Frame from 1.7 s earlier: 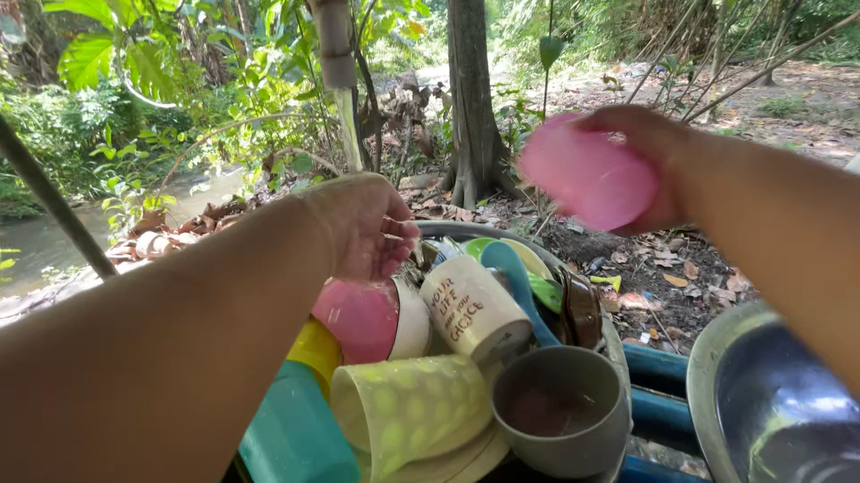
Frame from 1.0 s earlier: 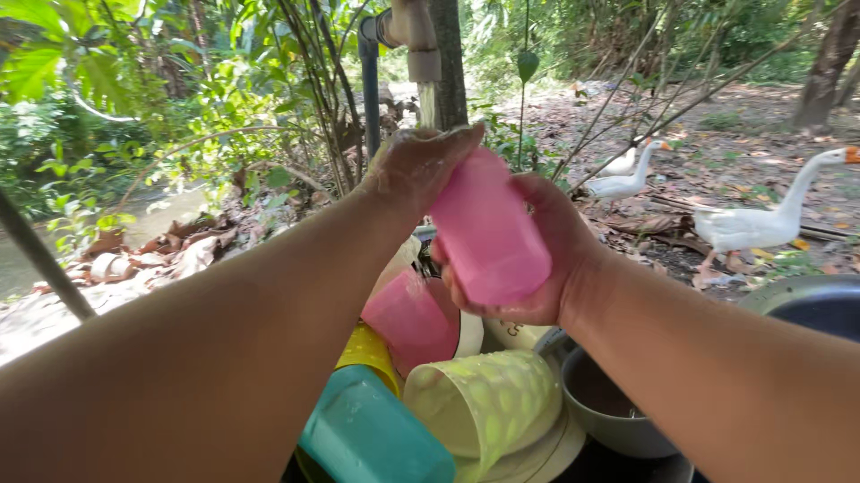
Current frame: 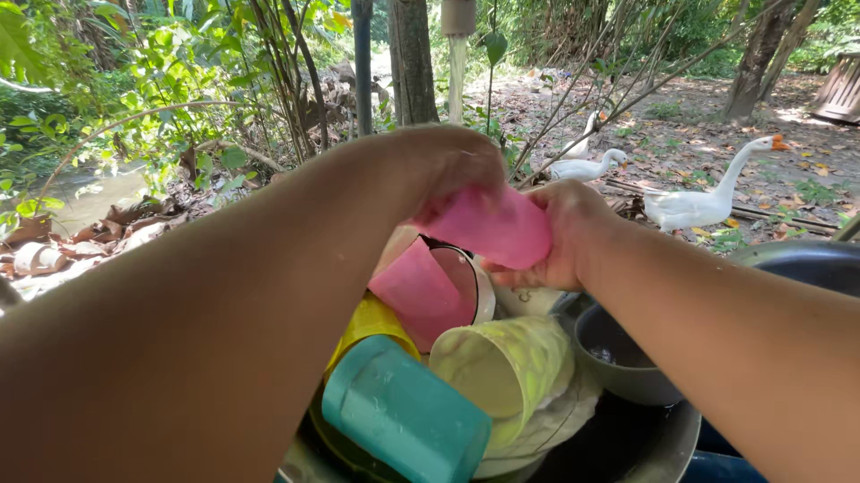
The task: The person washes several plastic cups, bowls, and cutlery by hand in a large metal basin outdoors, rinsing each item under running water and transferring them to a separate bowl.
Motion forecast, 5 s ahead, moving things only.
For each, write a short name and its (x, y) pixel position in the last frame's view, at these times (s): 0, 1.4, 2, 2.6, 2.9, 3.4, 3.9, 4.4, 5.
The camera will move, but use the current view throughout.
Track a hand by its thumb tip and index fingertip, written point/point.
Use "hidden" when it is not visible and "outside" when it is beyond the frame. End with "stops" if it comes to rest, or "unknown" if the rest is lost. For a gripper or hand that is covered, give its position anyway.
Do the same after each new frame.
pink plastic cup: (492, 225) (641, 143) (479, 215) (453, 205) (464, 211) (794, 305) outside outside outside
left hand: (486, 180)/(483, 182) (474, 197)/(458, 222) (442, 125)/(440, 138) (450, 97)/(451, 111) (452, 104)/(463, 119) (761, 150)/(755, 162) outside outside outside
right hand: (528, 202)/(496, 219) (638, 89)/(612, 111) (477, 213)/(467, 159) (444, 195)/(453, 149) (459, 209)/(482, 157) outside/(815, 222) outside outside outside

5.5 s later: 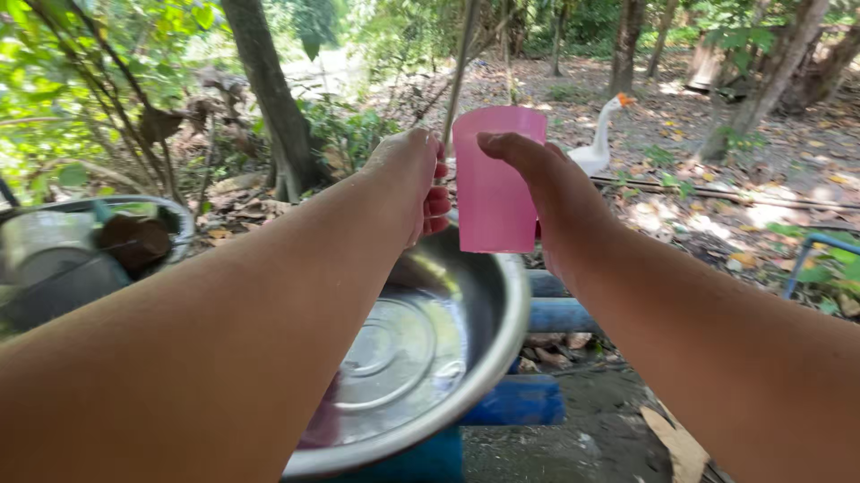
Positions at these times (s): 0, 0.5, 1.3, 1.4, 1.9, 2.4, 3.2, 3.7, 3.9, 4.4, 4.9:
pink plastic cup: (499, 181) (281, 301) (425, 355) (402, 323) stops
pale yellow-green dotted cup: outside outside outside outside outside outside (15, 234) outside outside outside outside
left hand: (436, 150)/(441, 171) (264, 198)/(289, 228) (262, 210)/(275, 225) (250, 209)/(264, 221) (22, 169)/(37, 174) outside outside (45, 132)/(50, 124) (75, 151)/(81, 129) (48, 137)/(58, 122) outside/(15, 164)
right hand: (494, 143)/(483, 151) (238, 232)/(282, 224) (427, 301)/(405, 296) (411, 274)/(395, 272) (10, 212)/(27, 222) outside (35, 217)/(73, 212) outside outside outside (26, 155)/(19, 157)

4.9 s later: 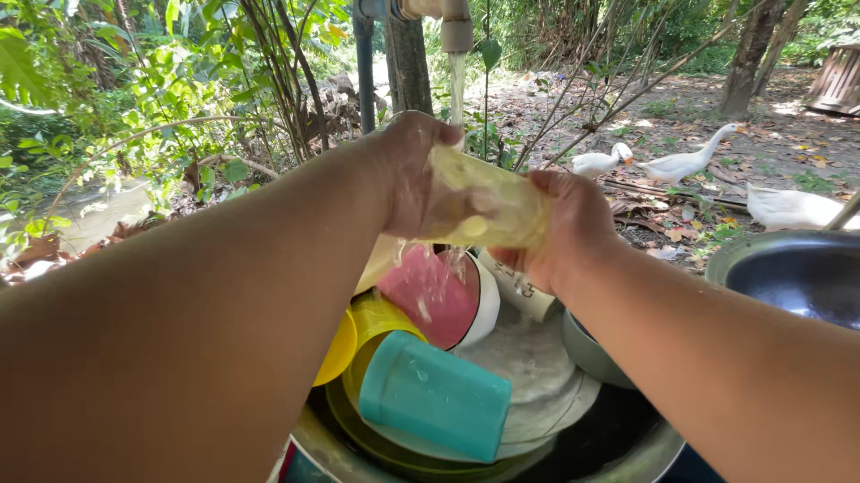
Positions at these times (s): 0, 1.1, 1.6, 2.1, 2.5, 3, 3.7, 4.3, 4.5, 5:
pale yellow-green dotted cup: (484, 201) outside (855, 414) stops
pink plastic cup: (430, 293) hidden hidden (447, 303) (454, 285) (496, 226) (491, 224) (495, 218) (509, 231) (818, 244)
left hand: (459, 136)/(475, 184) (678, 182)/(679, 201) (598, 201)/(591, 203) (453, 258)/(453, 248) (460, 208)/(463, 198) (484, 149)/(485, 162) (461, 137)/(469, 148) (468, 158)/(462, 178) (519, 156)/(531, 220) (672, 201)/(644, 214)
right hand: (540, 176)/(513, 177) (837, 236)/(824, 226) (726, 295)/(730, 251) (476, 330)/(465, 268) (490, 265)/(484, 267) (495, 166)/(460, 175) (513, 201)/(450, 212) (546, 181)/(530, 182) (539, 204)/(514, 213) (785, 171)/(783, 165)

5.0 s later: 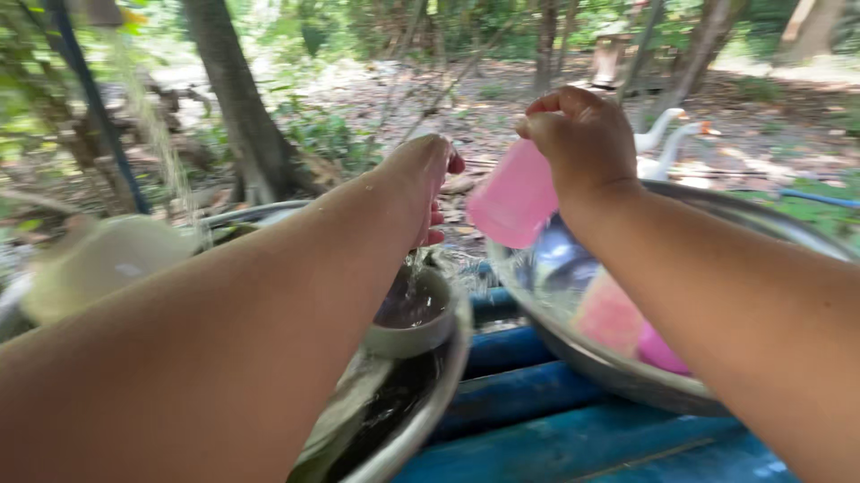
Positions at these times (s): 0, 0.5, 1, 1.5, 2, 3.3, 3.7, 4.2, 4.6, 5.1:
pink plastic cup: (516, 195) (652, 282) stops
small white bowl with dark rim: (242, 323) (242, 323) (242, 323) (242, 336) (217, 224) (282, 291) (250, 221) (464, 156) (757, 211) (699, 290)
left hand: (457, 167)/(443, 183) (488, 220)/(491, 181) (268, 239)/(267, 229) (210, 264)/(196, 264) (151, 151)/(174, 165) (302, 195)/(289, 187) (208, 164)/(250, 180) (393, 122)/(410, 131) (592, 192)/(599, 185) (590, 217)/(597, 210)
right hand: (524, 128)/(527, 123) (587, 248)/(594, 188) (310, 346)/(281, 299) (289, 311)/(279, 302) (280, 157)/(272, 177) (322, 178)/(283, 179) (344, 172)/(309, 175) (529, 115)/(505, 111) (723, 177)/(700, 192) (732, 286)/(736, 298)

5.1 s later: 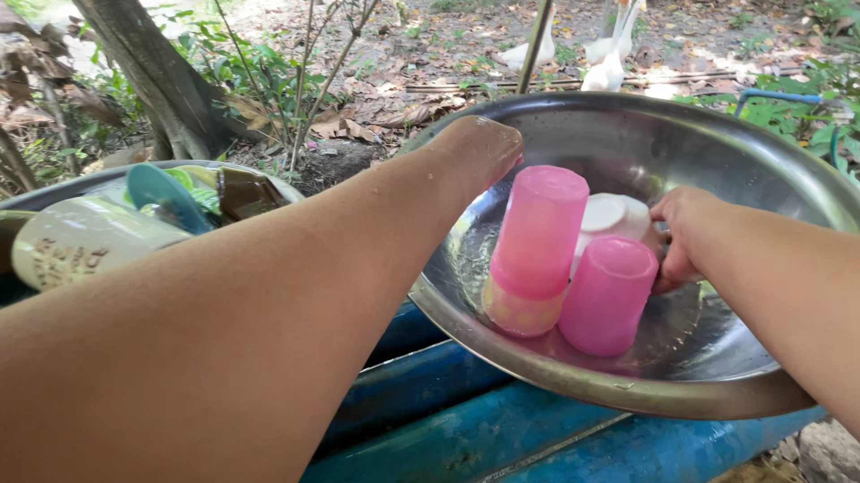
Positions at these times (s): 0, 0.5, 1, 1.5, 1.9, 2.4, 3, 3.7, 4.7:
large beige bowl: outside outside outside outside outside (16, 169) outside outside (11, 208)
left hand: (493, 161)/(502, 150) (307, 135)/(307, 130) outside outside outside outside outside (33, 231)/(55, 196) outside
right hand: (644, 220)/(648, 233) (334, 123)/(341, 140) outside outside outside (29, 66)/outside outside outside outside

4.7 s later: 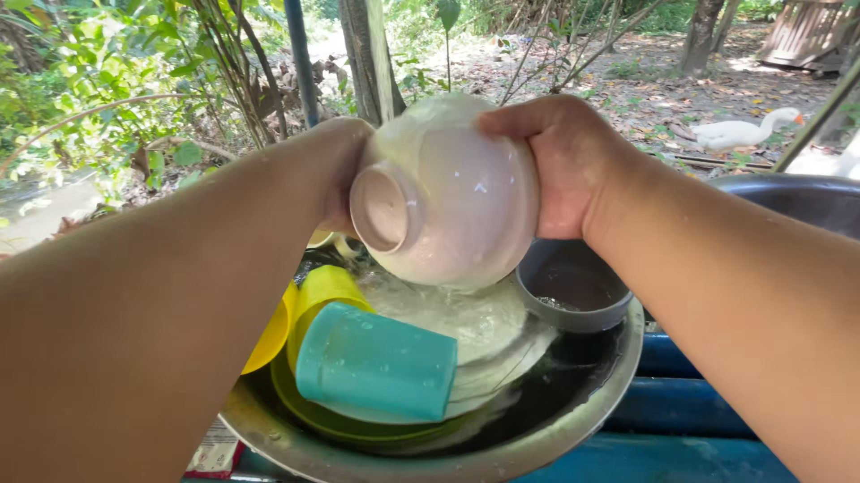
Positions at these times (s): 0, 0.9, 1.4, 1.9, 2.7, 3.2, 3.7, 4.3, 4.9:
large beige bowl: (447, 192) (483, 158) (574, 159) outside outside hidden hidden hidden hidden
golden yellow plastic cup: (270, 331) (270, 331) (270, 331) (270, 331) (270, 331) (270, 331) (242, 359) (301, 260) (422, 193)
left hand: (408, 111)/(441, 141) (405, 45)/(412, 79) (514, 164)/(513, 162) (697, 205)/(706, 204) (688, 205)/(689, 204) (448, 187)/(432, 181) (346, 238)/(345, 225) (401, 90)/(397, 105) (405, 143)/(409, 137)
right hand: (488, 123)/(440, 142) (575, 115)/(536, 137) (628, 100)/(626, 138) (850, 188)/outside (848, 282)/(819, 258) (541, 265)/(519, 249) (432, 294)/(418, 277) (400, 194)/(384, 142) (453, 174)/(391, 184)

